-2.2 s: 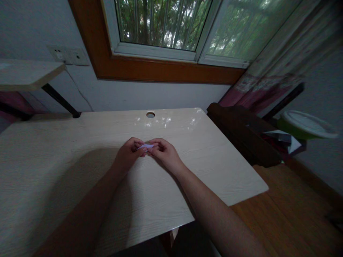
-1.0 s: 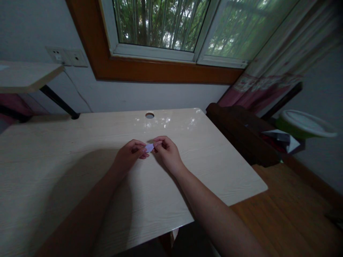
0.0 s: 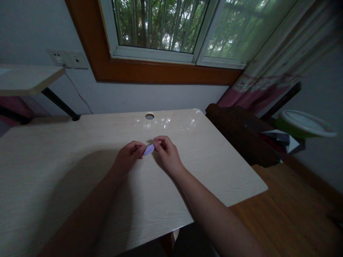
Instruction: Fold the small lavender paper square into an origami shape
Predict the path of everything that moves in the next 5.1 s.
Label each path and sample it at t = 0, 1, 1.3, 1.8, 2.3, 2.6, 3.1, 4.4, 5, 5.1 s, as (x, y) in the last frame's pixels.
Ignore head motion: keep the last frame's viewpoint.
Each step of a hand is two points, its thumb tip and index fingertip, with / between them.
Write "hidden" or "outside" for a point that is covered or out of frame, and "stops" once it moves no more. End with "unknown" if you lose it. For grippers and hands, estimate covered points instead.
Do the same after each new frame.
left hand: (145, 147)/(145, 148) (147, 149)/(143, 144) (147, 149)/(144, 146) (147, 152)/(145, 149) (146, 150)/(144, 144) stops
right hand: (156, 145)/(155, 140) (150, 149)/(149, 146) (150, 149)/(150, 146) (152, 150)/(152, 149) (149, 149)/(151, 147) (151, 148)/(151, 146) (148, 152)/(149, 149) (149, 152)/(149, 152) stops

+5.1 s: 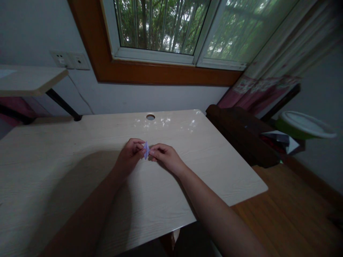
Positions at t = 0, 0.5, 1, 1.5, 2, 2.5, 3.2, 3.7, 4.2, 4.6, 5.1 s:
left hand: (147, 150)/(144, 144) (147, 151)/(143, 148) (148, 150)/(147, 149) (149, 150)/(146, 148) (149, 151)/(147, 150) stops

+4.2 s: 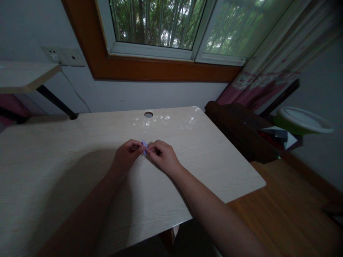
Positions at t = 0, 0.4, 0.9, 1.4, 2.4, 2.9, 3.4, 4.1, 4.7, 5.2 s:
right hand: (148, 151)/(148, 152) (147, 151)/(147, 150) (148, 150)/(148, 150) (148, 151)/(147, 150) (148, 153)/(148, 153) (146, 150)/(150, 149) (150, 146)/(153, 141) (151, 146)/(149, 144) stops

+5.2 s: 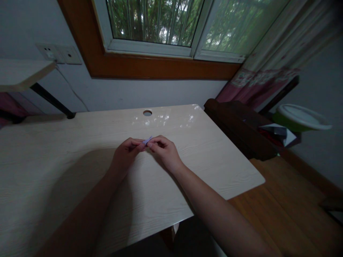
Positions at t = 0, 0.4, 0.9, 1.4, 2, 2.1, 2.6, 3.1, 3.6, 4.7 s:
lavender folded origami paper: (146, 142) (149, 143) (147, 147) (147, 149) (146, 147) (146, 148) (145, 145) (143, 148) (145, 146) (146, 148)
right hand: (149, 145)/(149, 144) (149, 145)/(149, 146) (149, 148)/(149, 149) (149, 148)/(149, 150) (149, 149)/(149, 150) (149, 149)/(149, 150) (146, 148)/(146, 151) (142, 153)/(142, 152) (147, 146)/(147, 153) (153, 141)/(152, 147)

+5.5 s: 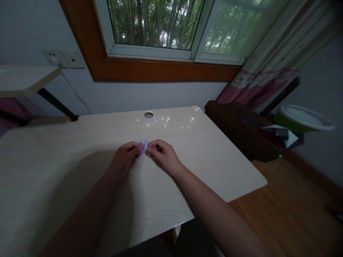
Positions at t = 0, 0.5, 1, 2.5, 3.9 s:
left hand: (143, 147)/(142, 151) (144, 148)/(143, 152) (148, 149)/(148, 141) (149, 153)/(146, 151) (147, 150)/(143, 144)

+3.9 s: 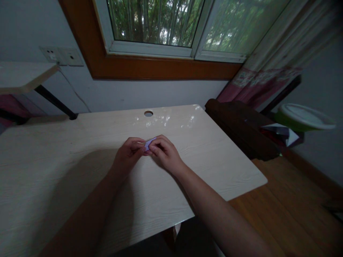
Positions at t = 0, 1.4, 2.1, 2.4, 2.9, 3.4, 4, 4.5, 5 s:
right hand: (152, 147)/(150, 149) (151, 145)/(151, 143) (151, 146)/(150, 146) (151, 146)/(151, 146) (151, 146)/(151, 146) (152, 147)/(151, 146) (151, 148)/(150, 146) (151, 148)/(151, 141) (151, 146)/(155, 136)

